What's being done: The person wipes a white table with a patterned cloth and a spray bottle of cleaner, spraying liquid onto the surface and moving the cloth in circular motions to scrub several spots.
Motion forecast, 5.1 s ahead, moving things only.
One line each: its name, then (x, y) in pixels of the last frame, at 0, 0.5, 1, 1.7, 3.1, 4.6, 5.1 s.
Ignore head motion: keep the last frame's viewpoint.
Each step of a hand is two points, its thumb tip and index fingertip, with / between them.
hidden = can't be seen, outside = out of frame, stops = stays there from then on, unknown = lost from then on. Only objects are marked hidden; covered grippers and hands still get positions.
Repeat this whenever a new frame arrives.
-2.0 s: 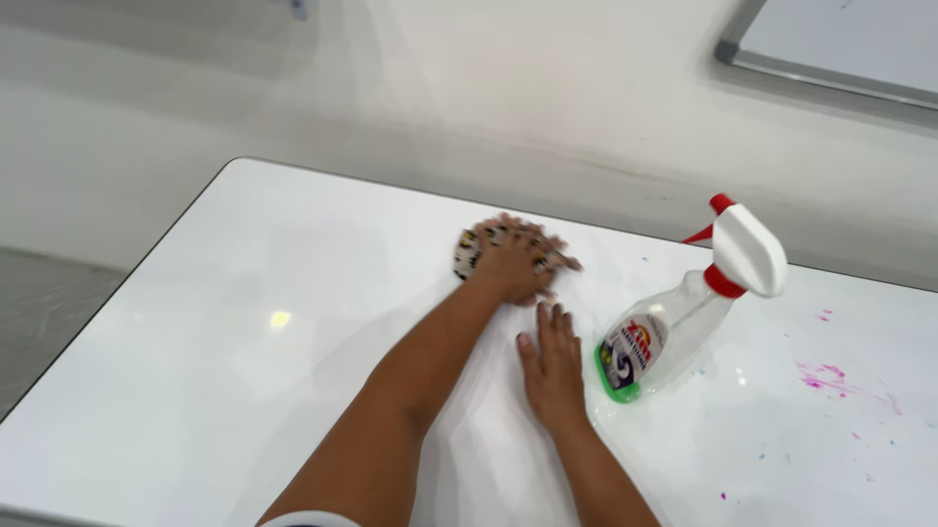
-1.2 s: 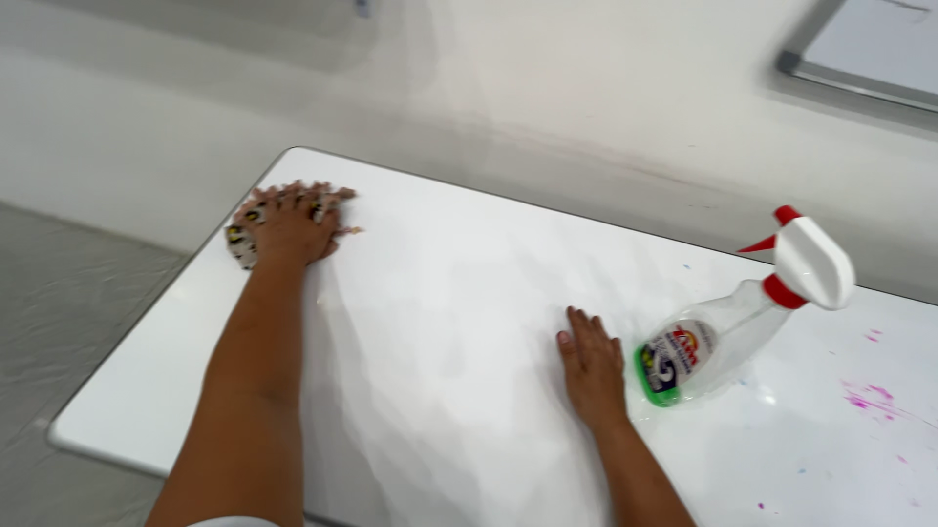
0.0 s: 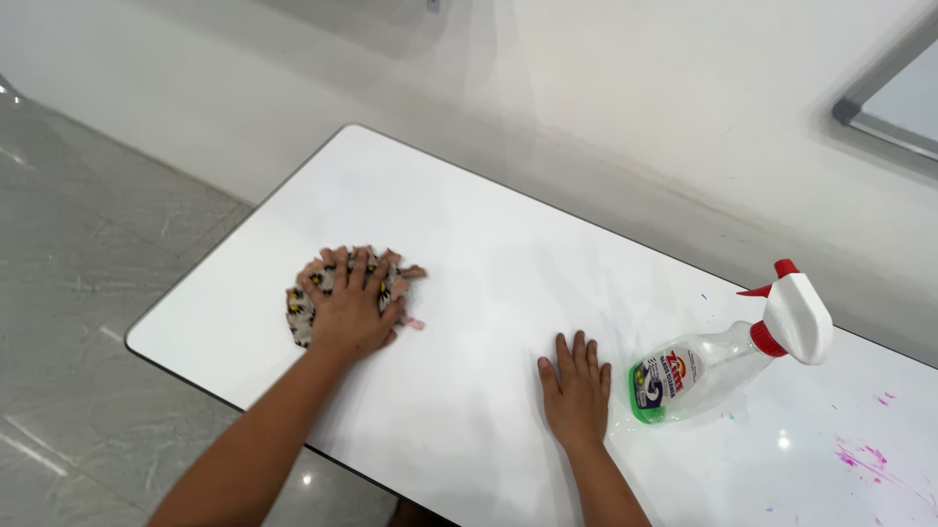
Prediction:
floral patterned cloth: (346, 296) (339, 275) (358, 283) (465, 363) (687, 418) (691, 460) (610, 405)
clear spray bottle with red and white trigger: (718, 357) (718, 357) (718, 357) (718, 357) (718, 357) (718, 357) (903, 433)
left hand: (400, 305)/(382, 259) (389, 287)/(378, 240) (403, 286)/(402, 248) (515, 363)/(497, 314) (747, 468)/(740, 404) (749, 520)/(747, 453) (652, 443)/(663, 383)
right hand: (542, 360)/(562, 336) (541, 341)/(564, 320) (546, 381)/(565, 355) (772, 453)/(760, 423) (803, 441)/(796, 403) (695, 329)/(776, 239) (892, 369)/(876, 301)

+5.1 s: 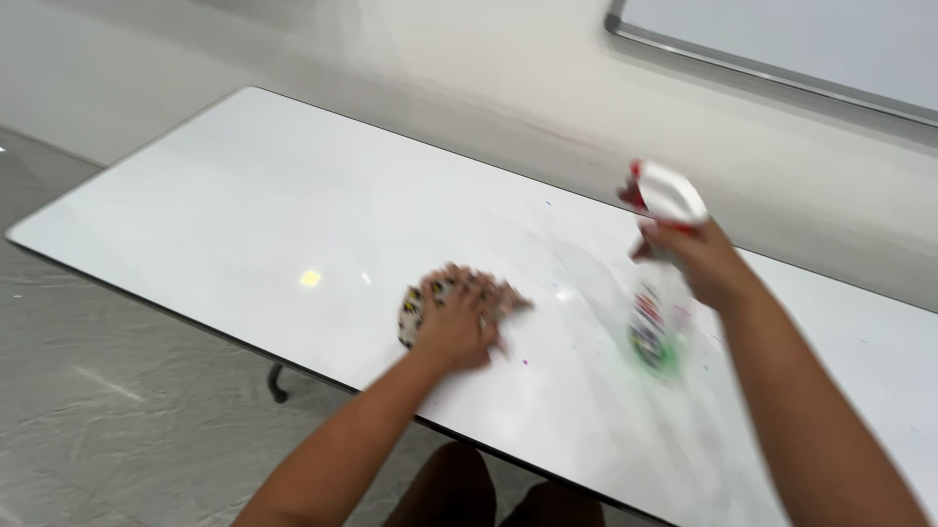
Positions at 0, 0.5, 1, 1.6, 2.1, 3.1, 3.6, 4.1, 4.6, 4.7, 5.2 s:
floral patterned cloth: (456, 310) (463, 270) (460, 277) (458, 279) (458, 280) (496, 295) (543, 332) (530, 264) (518, 319) (523, 345) (608, 309)
clear spray bottle with red and white trigger: (664, 285) (745, 386) (798, 405) (854, 430) (787, 406) (861, 370) (893, 387) (862, 381) stops
left hand: (492, 339)/(504, 288) (469, 251)/(482, 251) (475, 255)/(485, 270) (477, 260)/(482, 250) (477, 259)/(481, 248) (532, 319)/(533, 287) (589, 373)/(594, 330) (571, 276)/(568, 244) (561, 347)/(561, 308) (565, 364)/(563, 317) (502, 271)/(483, 240)
right hand: (644, 228)/(639, 179) (672, 354)/(675, 321) (739, 346)/(733, 328) (793, 368)/(792, 352) (728, 355)/(721, 331) (920, 307)/outside outside (637, 295)/(641, 272) (619, 292)/(625, 277) (600, 285)/(601, 266) (578, 328)/(595, 286)

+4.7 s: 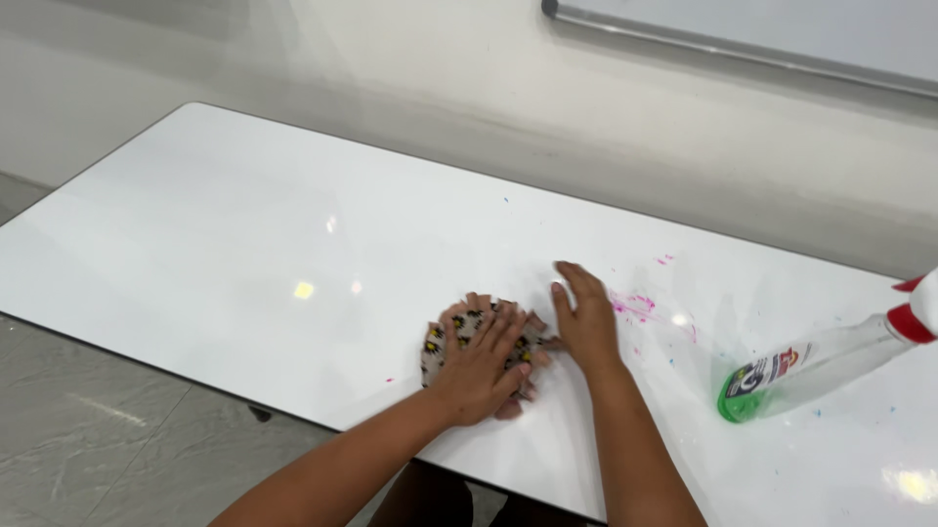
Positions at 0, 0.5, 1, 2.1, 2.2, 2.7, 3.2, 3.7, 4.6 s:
floral patterned cloth: (481, 351) (572, 308) (526, 337) (604, 252) (601, 251) (478, 225) (657, 275) (603, 375) (565, 289)
left hand: (523, 368)/(522, 320) (462, 276)/(443, 247) (465, 266)/(449, 245) (464, 270)/(445, 250) (466, 271)/(444, 249) (456, 270)/(441, 246) stops
right hand: (556, 286)/(558, 266) (542, 329)/(558, 286) (486, 381)/(491, 331) (577, 238)/(592, 223) (574, 237)/(591, 219) (441, 224)/(456, 196) (624, 261)/(647, 244) (556, 369)/(579, 330) (523, 286)/(551, 261)

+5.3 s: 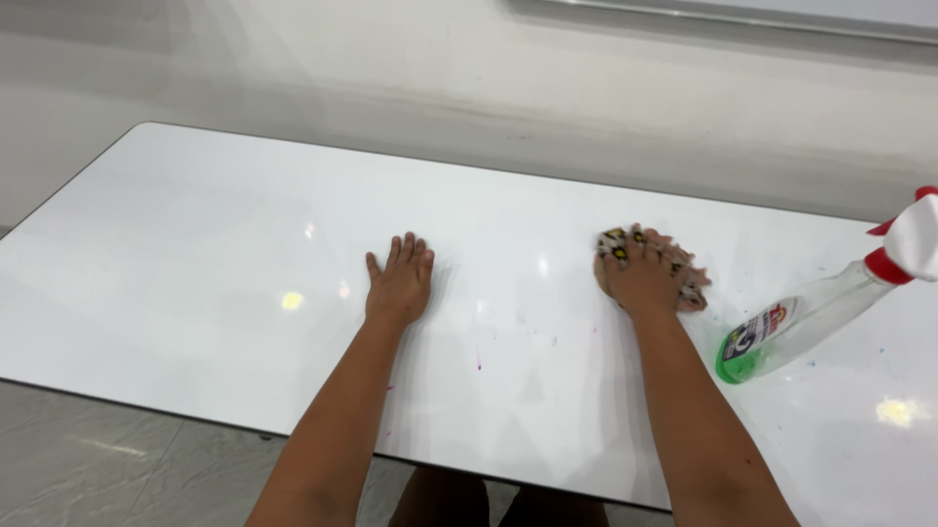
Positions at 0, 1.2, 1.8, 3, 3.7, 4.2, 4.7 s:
floral patterned cloth: (648, 269) (500, 361) (512, 255) (487, 265) (510, 367) (567, 268) (573, 370)
right hand: (605, 260)/(628, 235) (451, 376)/(458, 326) (474, 255)/(483, 226) (454, 270)/(456, 240) (480, 402)/(472, 358) (527, 265)/(534, 235) (533, 389)/(524, 345)

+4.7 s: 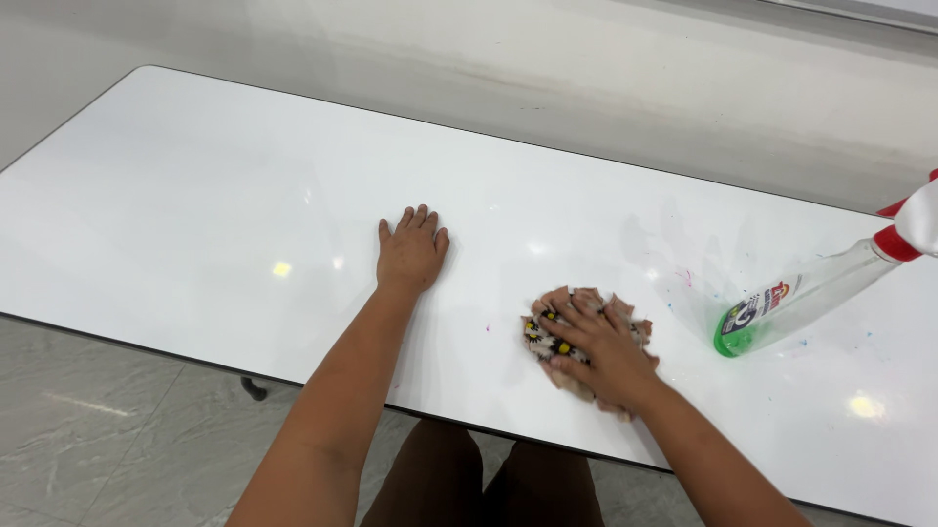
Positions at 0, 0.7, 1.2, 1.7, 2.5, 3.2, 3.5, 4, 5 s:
floral patterned cloth: (589, 346) (591, 266) (558, 344) (489, 329) (535, 336) (534, 350) (502, 351) (460, 339) (490, 363)
left hand: (441, 231)/(431, 214) (438, 230)/(428, 217) (439, 235)/(426, 219) (438, 229)/(429, 218) (446, 223)/(432, 218) (417, 290)/(413, 258) (384, 299)/(383, 267) (384, 302)/(382, 270) (467, 267)/(468, 244)
right hand: (549, 362)/(540, 319) (548, 271)/(554, 237) (523, 400)/(500, 334) (454, 359)/(438, 317) (500, 364)/(485, 328) (503, 385)/(478, 356) (465, 392)/(447, 356) (423, 379)/(402, 341) (464, 416)/(436, 388)

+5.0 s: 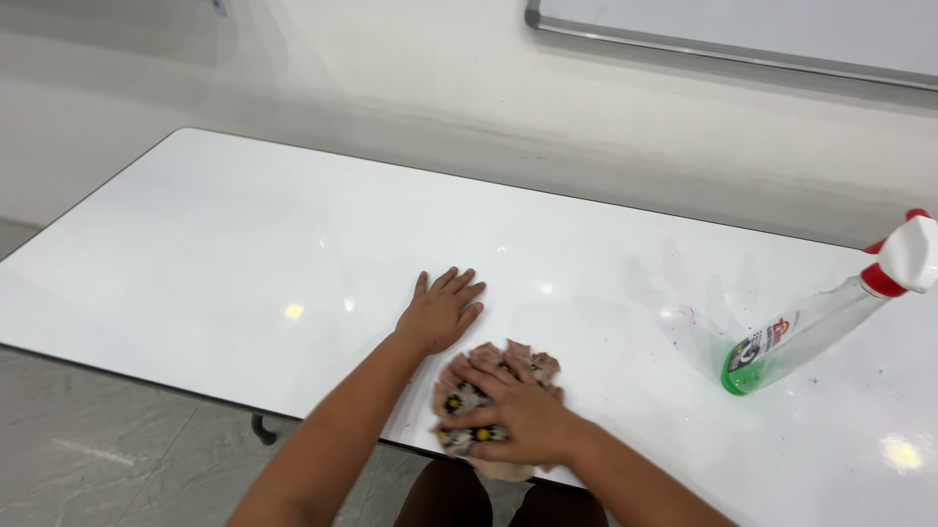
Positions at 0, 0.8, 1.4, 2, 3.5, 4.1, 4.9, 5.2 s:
floral patterned cloth: (497, 407) (463, 397) (461, 376) (500, 399) (482, 398) (479, 396) (567, 383) (598, 371)
left hand: (477, 308)/(478, 285) (491, 300)/(478, 297) (487, 292)/(478, 296) (492, 288)/(481, 295) (498, 295)/(488, 288) (497, 296)/(484, 286) (492, 289)/(483, 286) (504, 288)/(477, 295)
right hand: (469, 462)/(443, 431) (435, 431)/(415, 403) (417, 403)/(404, 374) (461, 440)/(445, 401) (463, 445)/(438, 432) (458, 444)/(431, 430) (528, 418)/(515, 380) (552, 390)/(546, 355)

